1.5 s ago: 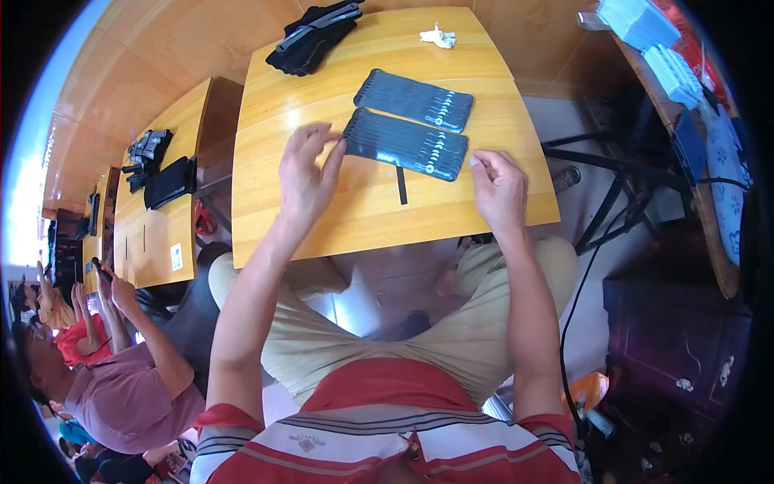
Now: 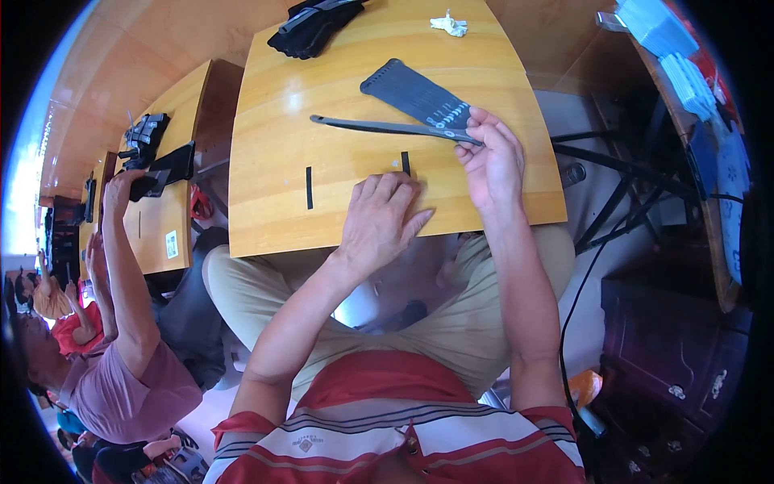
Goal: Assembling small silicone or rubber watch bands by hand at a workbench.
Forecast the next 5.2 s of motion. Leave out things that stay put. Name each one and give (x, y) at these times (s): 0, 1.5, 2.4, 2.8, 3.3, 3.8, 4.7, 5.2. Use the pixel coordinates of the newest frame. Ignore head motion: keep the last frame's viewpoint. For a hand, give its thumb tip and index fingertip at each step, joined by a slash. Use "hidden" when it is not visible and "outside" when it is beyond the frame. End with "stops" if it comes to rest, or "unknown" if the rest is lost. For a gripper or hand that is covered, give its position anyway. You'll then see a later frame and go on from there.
set of grey printed bands side by side: (399, 128) (464, 63) (465, 65) (464, 67) (463, 68) (464, 73) stops
set of grey printed bands side by side: (415, 96) (422, 100) (429, 106) stops
left hand: (425, 213)/(415, 186) (445, 152)/(430, 117) (442, 113)/(430, 103) (440, 118)/(435, 99) (438, 113)/(433, 93) (442, 110)/(435, 92) (427, 248)/(431, 235) (343, 298)/(340, 291)
right hand: (473, 129)/(470, 110) (535, 97)/(538, 79) (513, 47)/(513, 45) outside (496, 89)/(492, 80) (495, 108)/(488, 100) (511, 100)/(509, 93) (511, 103)/(508, 95)

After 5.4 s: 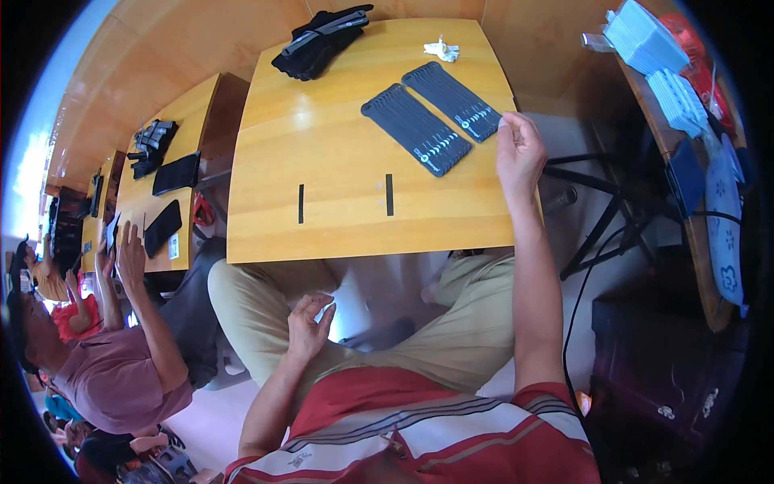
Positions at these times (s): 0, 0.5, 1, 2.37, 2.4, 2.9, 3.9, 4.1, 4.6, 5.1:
left hand: (332, 308)/(331, 301) (342, 309)/(340, 302) (350, 311)/(349, 304) (411, 129)/(402, 101) (412, 128)/(402, 100) (410, 129)/(401, 101) (415, 129)/(409, 103) (413, 128)/(407, 102) (399, 127)/(392, 101) (339, 277)/(337, 260)
right hand: (503, 122)/(505, 116) (501, 117)/(504, 113) (455, 159)/(461, 151) (449, 171)/(461, 156) (449, 170)/(460, 156) (461, 175)/(468, 162) (485, 142)/(492, 132) (486, 141)/(493, 131) (490, 121)/(497, 112) (470, 132)/(474, 120)

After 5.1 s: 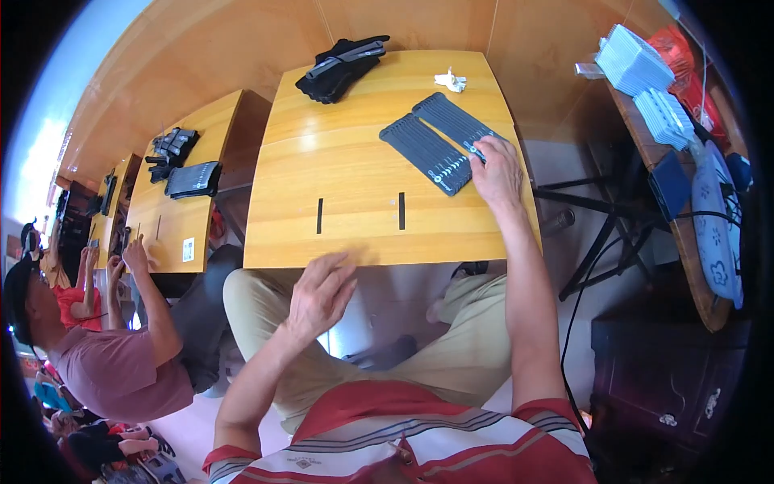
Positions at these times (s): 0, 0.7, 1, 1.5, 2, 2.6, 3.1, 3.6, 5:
set of grey printed bands side by side: (457, 123) (463, 120) (455, 120) (457, 122) (454, 109) (547, 83) (480, 130) (473, 131) (498, 136)
left hand: (352, 283)/(351, 267) (368, 269)/(370, 252) (418, 166)/(418, 150) (424, 155)/(419, 141) (426, 156)/(422, 138) (426, 157)/(425, 143) (428, 158)/(423, 143) (428, 161)/(421, 145) (371, 280)/(371, 270)
right hand: (475, 156)/(478, 145) (473, 157)/(484, 146) (474, 153)/(481, 142) (478, 153)/(498, 134) (479, 125)/(488, 104) (581, 119)/(585, 119) (507, 139)/(515, 136) (507, 144)/(527, 139) (424, 119)/(428, 116)

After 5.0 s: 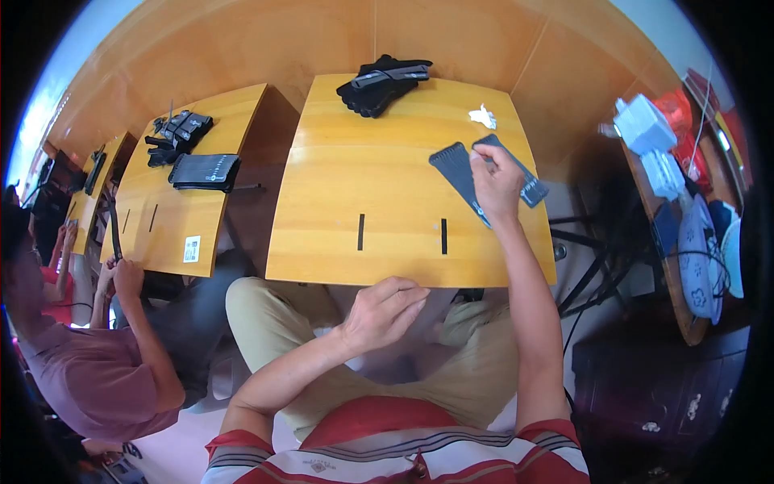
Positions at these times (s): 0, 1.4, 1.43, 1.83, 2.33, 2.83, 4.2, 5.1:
narrow stack of black bands: hidden hidden hidden hidden hidden hidden (537, 92) (381, 270)
left hand: (418, 302)/(423, 293) (378, 255)/(377, 242) (377, 250)/(376, 239) (380, 120)/(374, 103) (387, 96)/(380, 81) (386, 95)/(382, 84) (377, 95)/(367, 74) (375, 268)/(384, 241)
right hand: (475, 153)/(477, 151) (394, 74)/(392, 71) (395, 74)/(392, 70) (397, 72)/(397, 68) (393, 73)/(395, 70) (395, 79)/(395, 72) (530, 29)/(524, 44) (400, 308)/(400, 285)

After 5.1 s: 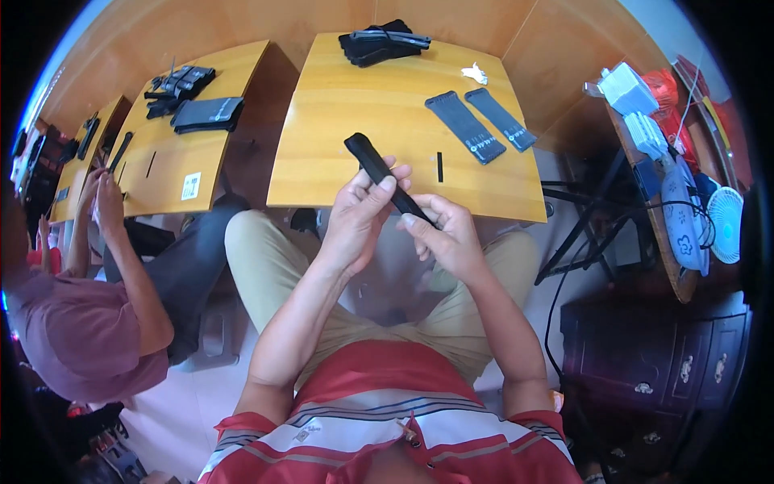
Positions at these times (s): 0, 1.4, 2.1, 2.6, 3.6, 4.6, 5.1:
narrow stack of black bands: (387, 181) (355, 239) (373, 231) (394, 227) (385, 215) (382, 214) (399, 225)
left hand: (384, 173)/(390, 157) (377, 265)/(380, 243) (386, 277)/(388, 246) (386, 270)/(379, 271) (399, 279)/(391, 267) (403, 288)/(394, 275) (407, 292)/(401, 276)
right hand: (405, 220)/(403, 202) (400, 300)/(392, 283) (400, 300)/(397, 285) (398, 299)/(399, 285) (414, 287)/(412, 281) (417, 292)/(414, 281) (420, 294)/(421, 289)

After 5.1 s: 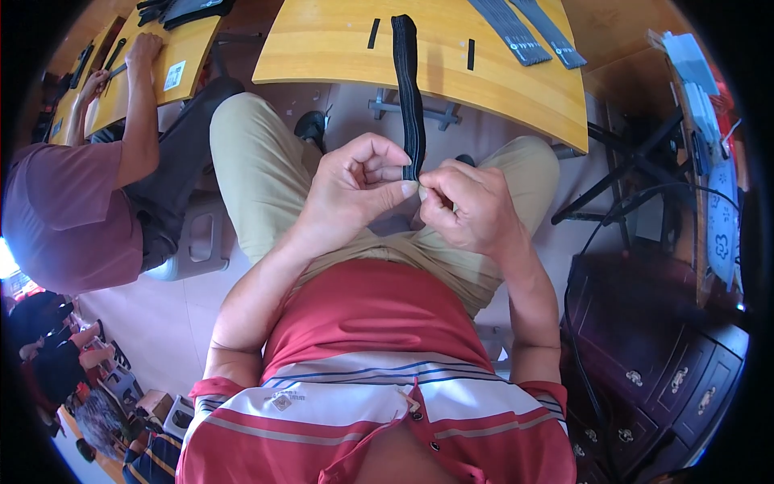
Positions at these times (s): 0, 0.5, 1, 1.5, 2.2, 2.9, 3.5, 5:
narrow stack of black bands: (409, 99) (446, 108) (456, 119) (425, 88) (446, 187) (345, 182) (346, 173) (346, 167)
single grey watch band: hidden hidden hidden hidden (565, 98) outside outside outside
left hand: (411, 187)/(405, 165) (415, 201)/(411, 178) (413, 205)/(413, 182) (411, 178)/(403, 164) (368, 261)/(368, 256) (323, 249)/(318, 229) (323, 240)/(320, 224) (326, 237)/(321, 219)
right hand: (427, 194)/(430, 185) (428, 202)/(431, 196) (436, 209)/(438, 201) (417, 190)/(420, 168) (641, 60)/(625, 56) outside outside (318, 6)/(330, 5)

